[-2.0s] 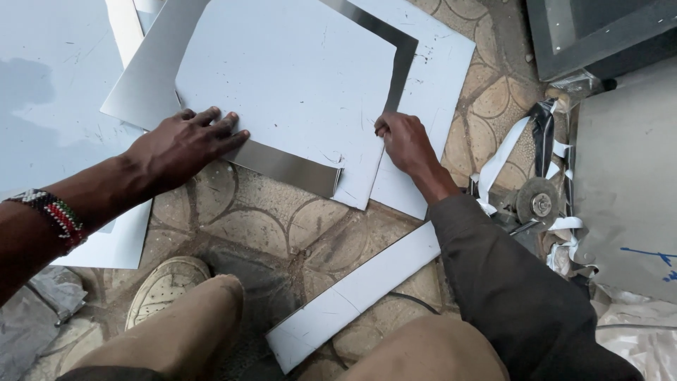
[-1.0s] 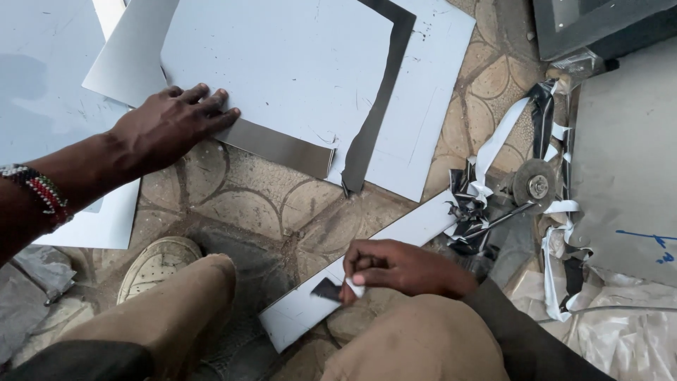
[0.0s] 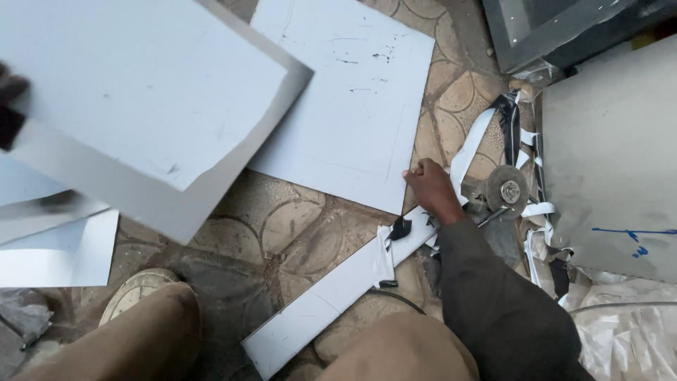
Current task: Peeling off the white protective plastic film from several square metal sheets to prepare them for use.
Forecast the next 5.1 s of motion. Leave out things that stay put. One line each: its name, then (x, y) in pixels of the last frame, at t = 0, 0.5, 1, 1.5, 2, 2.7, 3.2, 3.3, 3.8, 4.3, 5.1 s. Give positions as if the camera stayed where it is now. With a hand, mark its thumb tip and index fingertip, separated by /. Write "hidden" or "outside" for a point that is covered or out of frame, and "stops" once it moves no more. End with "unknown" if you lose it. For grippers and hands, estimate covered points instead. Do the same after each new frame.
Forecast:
square metal sheet with white film: (143, 95) (58, 129) stops
square metal sheet with scuffed white film: (344, 101) (338, 86) (395, 77) (324, 145) (323, 120) (327, 111) (325, 107) (323, 105) (323, 106) (317, 98) (297, 146)
large piece of white and black film: hidden hidden hidden hidden hidden hidden hidden hidden hidden (202, 108) (315, 148)
left hand: (26, 85)/(64, 60) outside (243, 101)/(279, 93) (234, 182)/(216, 171) (232, 181)/(227, 157) (230, 183)/(235, 150) (223, 177)/(227, 136) (220, 179)/(223, 146) (227, 165)/(228, 137) (205, 145)/(214, 118) (180, 119)/(172, 96)
right hand: (406, 175)/(420, 164) (413, 131)/(408, 128) (482, 168)/(488, 178) (324, 147)/(325, 135) (137, 126)/(132, 122) (137, 130)/(137, 124) (149, 118)/(140, 100) (153, 118)/(148, 108) (155, 111)/(168, 113) (189, 81)/(230, 114) (366, 120)/(360, 125)

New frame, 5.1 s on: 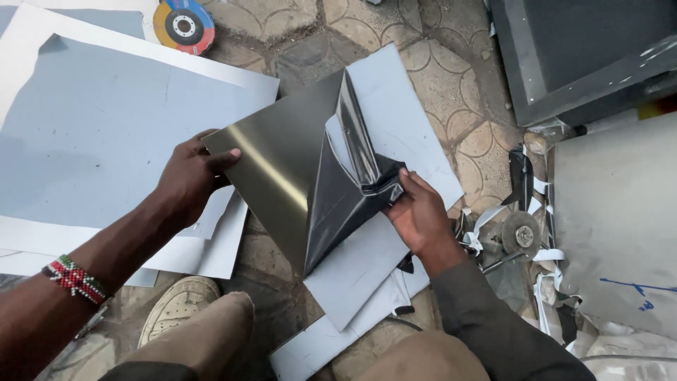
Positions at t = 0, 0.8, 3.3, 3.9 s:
square metal sheet with scuffed white film: (333, 180) (344, 199) (330, 187) (321, 189)
large piece of white and black film: (354, 185) (428, 180) outside (551, 226)
left hand: (247, 153)/(239, 131) (285, 206)/(305, 206) (290, 193)/(307, 174) (227, 154)/(196, 125)
right hand: (402, 167)/(397, 170) (457, 207)/(455, 209) (622, 130)/(644, 138) (445, 170)/(448, 169)

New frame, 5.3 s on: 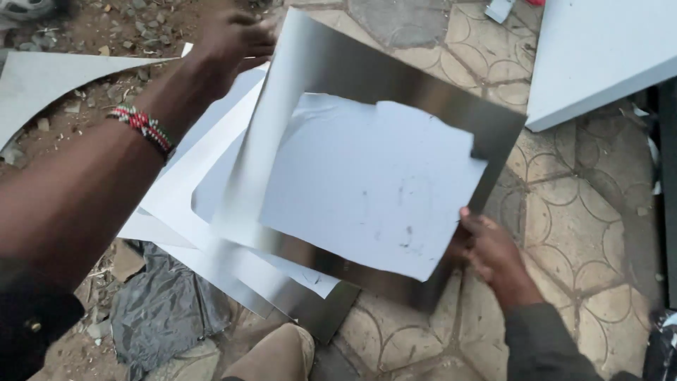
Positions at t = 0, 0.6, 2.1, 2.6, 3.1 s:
square metal sheet with white film: (217, 196) (217, 196) (202, 215) outside outside
square metal sheet with scuffed white film: (365, 169) (293, 206) (238, 108) (520, 16) outside
square metal sheet with white film: (217, 116) (217, 116) (249, 245) outside outside
square metal sheet with white film: (196, 254) (196, 254) (273, 268) (457, 58) (509, 48)
left hand: (267, 34)/(260, 36) (198, 127)/(171, 117) (113, 108)/(80, 107) (414, 80)/(390, 81) (471, 145)/(430, 153)
right hand: (462, 212)/(458, 215) (377, 240)/(384, 258) (354, 194)/(371, 198) outside/(567, 132) unknown

